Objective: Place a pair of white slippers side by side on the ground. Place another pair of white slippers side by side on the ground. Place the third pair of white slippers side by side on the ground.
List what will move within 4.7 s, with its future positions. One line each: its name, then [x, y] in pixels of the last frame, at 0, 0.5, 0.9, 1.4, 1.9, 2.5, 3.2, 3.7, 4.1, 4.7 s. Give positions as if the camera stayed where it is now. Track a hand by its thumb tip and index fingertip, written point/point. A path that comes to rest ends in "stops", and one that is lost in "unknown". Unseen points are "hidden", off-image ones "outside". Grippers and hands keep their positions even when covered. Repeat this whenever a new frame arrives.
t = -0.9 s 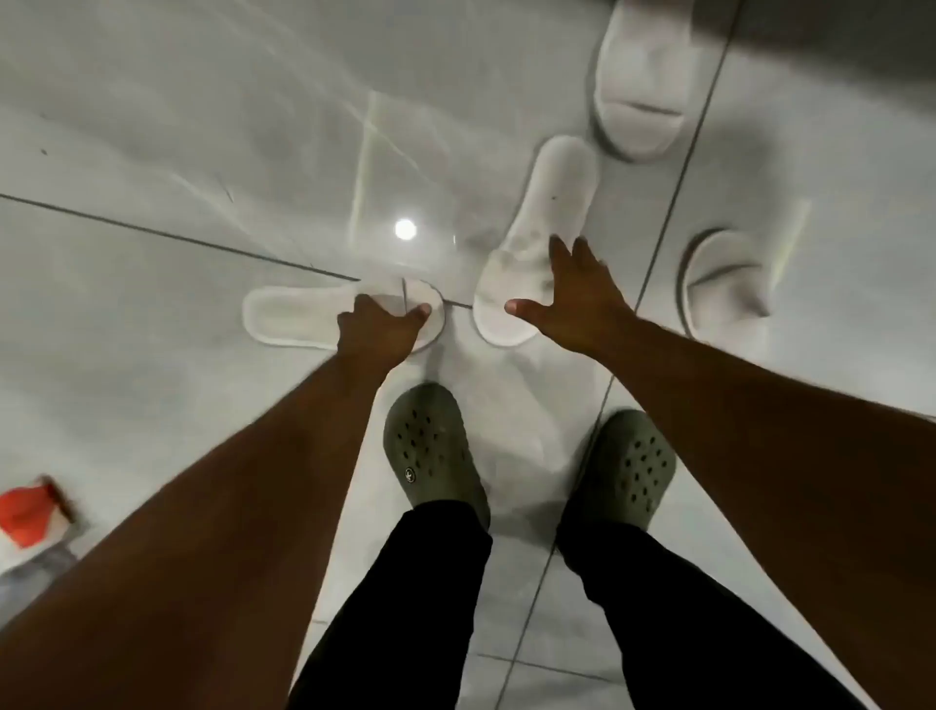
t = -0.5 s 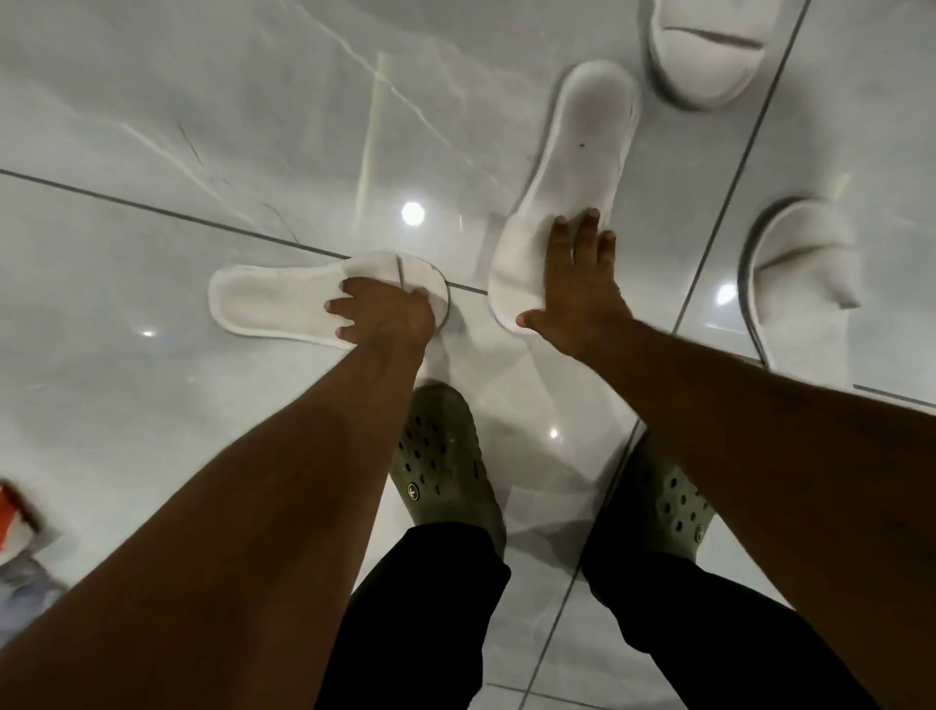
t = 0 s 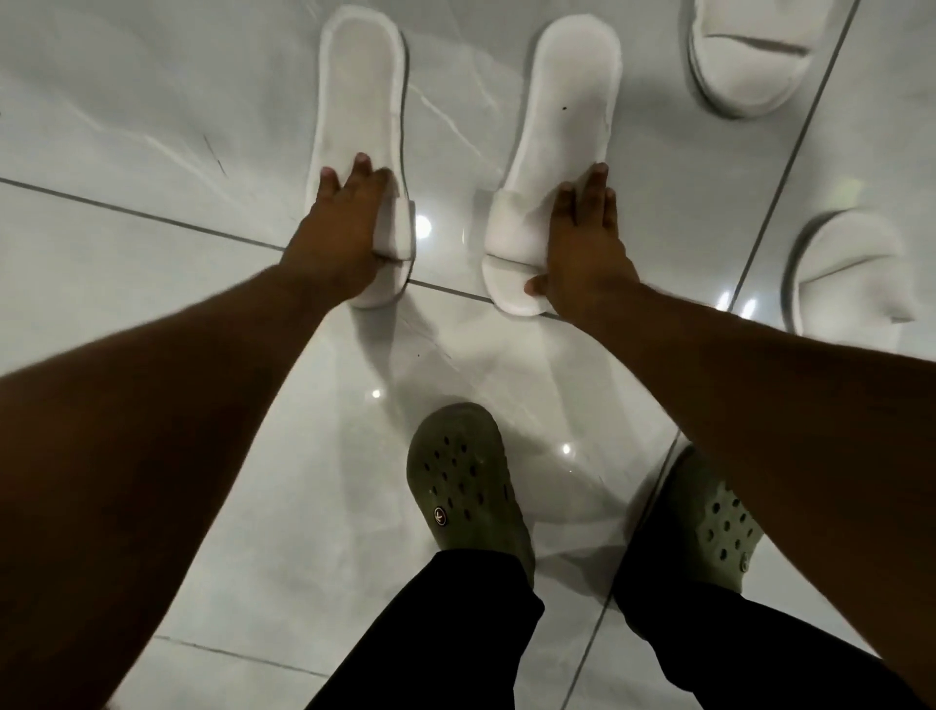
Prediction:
white slipper: [360, 158] [393, 151] [397, 151] [397, 151] [397, 151] [397, 151] [397, 151] [316, 116] [170, 66] [198, 47]
white slipper: [556, 164] [513, 170] [512, 171] [512, 171] [512, 171] [512, 171] [512, 171] [424, 158] [312, 88] [322, 123]
white slipper: [756, 41] [756, 41] [756, 41] [759, 19] [753, 140] [746, 215] [735, 233] stops
white slipper: [853, 296] [853, 296] [853, 296] [854, 309] [894, 290] [859, 257] [852, 271] stops
left hand: [384, 263]/[382, 174] [403, 255]/[413, 166] [480, 257]/[476, 134] [747, 135]/outside [724, 274]/[753, 204] [714, 325]/[766, 212] [446, 276]/[463, 143] [330, 223]/[348, 123] [209, 190]/[216, 80] [564, 270]/[601, 144]
right hand: [537, 287]/[571, 181] [500, 276]/[547, 186] [627, 265]/[723, 188] [828, 269]/[877, 343] [807, 363]/[883, 275] [874, 341]/[847, 262] [567, 305]/[607, 183] [421, 274]/[429, 174] [302, 215]/[307, 106] [720, 271]/[835, 184]

